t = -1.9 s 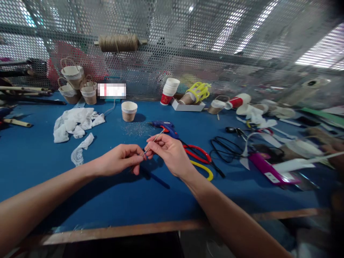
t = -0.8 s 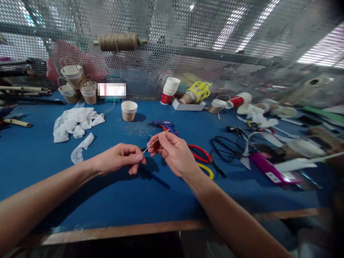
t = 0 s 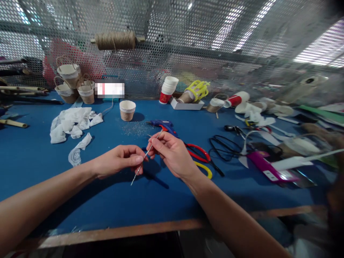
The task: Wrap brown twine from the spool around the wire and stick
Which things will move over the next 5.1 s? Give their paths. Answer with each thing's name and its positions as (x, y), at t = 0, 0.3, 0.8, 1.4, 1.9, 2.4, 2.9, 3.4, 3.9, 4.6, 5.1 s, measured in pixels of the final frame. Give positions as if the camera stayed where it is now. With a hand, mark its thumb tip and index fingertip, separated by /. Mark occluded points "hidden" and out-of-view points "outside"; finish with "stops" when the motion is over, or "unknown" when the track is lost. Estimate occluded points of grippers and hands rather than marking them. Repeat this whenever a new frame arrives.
thin twisted silver wire: (144, 159) (143, 161) (142, 161) (132, 142) (126, 135) (131, 147) (121, 143) (120, 143) (138, 162) (126, 141) (122, 141)
blue-handled pliers: (147, 172) (147, 172) (147, 172) (147, 172) (147, 172) (147, 172) (143, 165) (155, 146) (151, 140) (165, 135) (153, 145)
left hand: (146, 158)/(145, 164) (148, 161)/(142, 167) (148, 163)/(141, 168) (136, 140)/(132, 144) (134, 139)/(130, 141) (134, 151)/(135, 153) (131, 137)/(133, 142) (137, 137)/(131, 148) (157, 157)/(147, 161) (135, 133)/(140, 141) (131, 133)/(133, 139)
right hand: (152, 139)/(151, 141) (156, 136)/(153, 139) (155, 135)/(151, 138) (137, 156)/(140, 158) (141, 152)/(143, 158) (143, 153)/(144, 159) (139, 173)/(145, 161) (151, 137)/(153, 139) (151, 135)/(145, 127) (156, 140)/(153, 127) (149, 150)/(145, 136)

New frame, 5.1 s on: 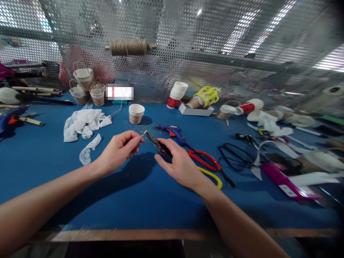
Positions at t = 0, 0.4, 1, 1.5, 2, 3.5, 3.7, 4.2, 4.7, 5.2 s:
thin twisted silver wire: (132, 144) (131, 147) (130, 145) (128, 147) (127, 156) (127, 149) (126, 147) (127, 151) (127, 147) (127, 147)
blue-handled pliers: (163, 150) (162, 152) (162, 150) (162, 153) (163, 153) (164, 156) (162, 156) (164, 156) (162, 157) (162, 158)
left hand: (141, 137)/(143, 143) (143, 141)/(144, 147) (144, 138)/(141, 144) (143, 141)/(140, 147) (143, 142)/(144, 153) (144, 146)/(142, 157) (140, 145)/(142, 152) (143, 145)/(147, 154) (138, 144)/(141, 149) (138, 144)/(139, 151)
right hand: (157, 155)/(154, 141) (156, 156)/(152, 144) (156, 155)/(154, 141) (155, 156)/(152, 144) (157, 160)/(151, 145) (160, 161)/(148, 147) (159, 160)/(147, 152) (159, 161)/(147, 148) (158, 161)/(151, 160) (156, 160)/(150, 160)

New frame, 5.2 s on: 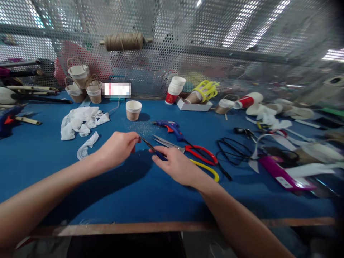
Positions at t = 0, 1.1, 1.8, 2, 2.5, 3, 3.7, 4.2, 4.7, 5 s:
thin twisted silver wire: (124, 143) (125, 143) (125, 144) (123, 149) (123, 144) (123, 154) (124, 144) (123, 146) (118, 156) (122, 151)
left hand: (135, 140)/(136, 147) (140, 138)/(141, 146) (139, 138)/(139, 146) (141, 136)/(142, 143) (140, 138)/(140, 146) (142, 138)/(139, 143) (139, 139)/(138, 147) (138, 141)/(139, 149) (138, 141)/(141, 149) (140, 140)/(142, 149)
right hand: (153, 155)/(148, 156) (153, 154)/(146, 142) (153, 155)/(146, 148) (152, 154)/(145, 141) (153, 155)/(147, 147) (151, 155)/(147, 148) (152, 157)/(143, 148) (152, 157)/(144, 150) (152, 157)/(142, 147) (150, 157)/(146, 145)

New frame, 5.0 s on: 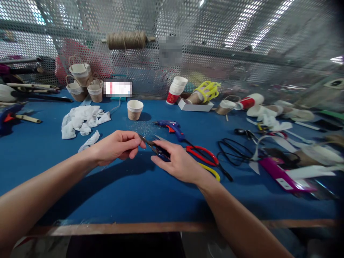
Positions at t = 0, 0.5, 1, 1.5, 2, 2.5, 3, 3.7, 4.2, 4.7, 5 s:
thin twisted silver wire: (124, 150) (126, 146) (123, 149) (127, 155) (128, 145) (126, 152) (129, 153) (130, 152) stops
left hand: (142, 140)/(144, 149) (142, 141)/(144, 149) (143, 140)/(147, 150) (146, 139)/(146, 147) (144, 140)/(140, 152) (144, 138)/(144, 145) stops

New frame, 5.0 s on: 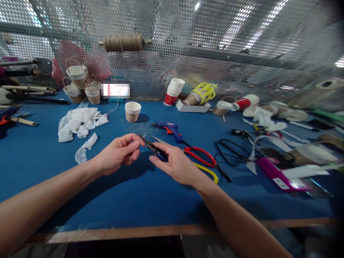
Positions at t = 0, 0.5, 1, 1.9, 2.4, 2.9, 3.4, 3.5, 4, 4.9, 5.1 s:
thin twisted silver wire: (129, 155) (127, 153) (127, 152) (126, 155) (126, 145) (123, 157) (125, 146) (125, 146) (120, 152) (122, 157) (125, 147)
left hand: (142, 141)/(142, 146) (140, 139)/(140, 145) (140, 138)/(140, 144) (140, 140)/(139, 148) (139, 141)/(137, 151) (139, 143)/(139, 151) (137, 141)/(135, 151) (137, 141)/(136, 150) (138, 143)/(141, 153) stops

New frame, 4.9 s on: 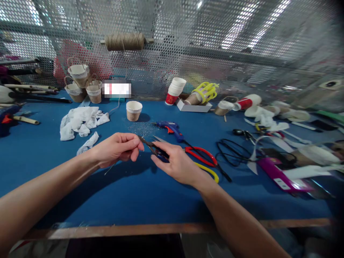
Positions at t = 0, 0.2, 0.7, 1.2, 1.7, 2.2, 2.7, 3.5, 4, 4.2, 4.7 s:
thin twisted silver wire: (124, 156) (127, 145) (128, 147) (129, 146) (130, 147) (130, 148) (130, 150) (129, 153) (128, 154) (129, 155) (134, 162)
blue-handled pliers: (158, 152) (158, 153) (158, 150) (157, 150) (158, 151) (158, 151) (157, 149) (159, 147) (158, 147) (150, 157) (155, 172)
left hand: (141, 140)/(141, 150) (141, 140)/(142, 149) (140, 138)/(141, 144) (141, 139)/(143, 145) (141, 141)/(142, 146) (142, 141)/(143, 148) (141, 138)/(141, 144) (143, 137)/(141, 142) (142, 138)/(141, 145) (144, 142)/(143, 148) (151, 154)/(148, 159)
right hand: (152, 156)/(145, 148) (151, 155)/(145, 151) (150, 156)/(147, 145) (150, 157)/(147, 145) (150, 158)/(146, 151) (149, 158)/(145, 147) (149, 156)/(145, 146) (150, 154)/(148, 144) (148, 155)/(154, 140) (144, 164)/(149, 148) (149, 148)/(151, 150)

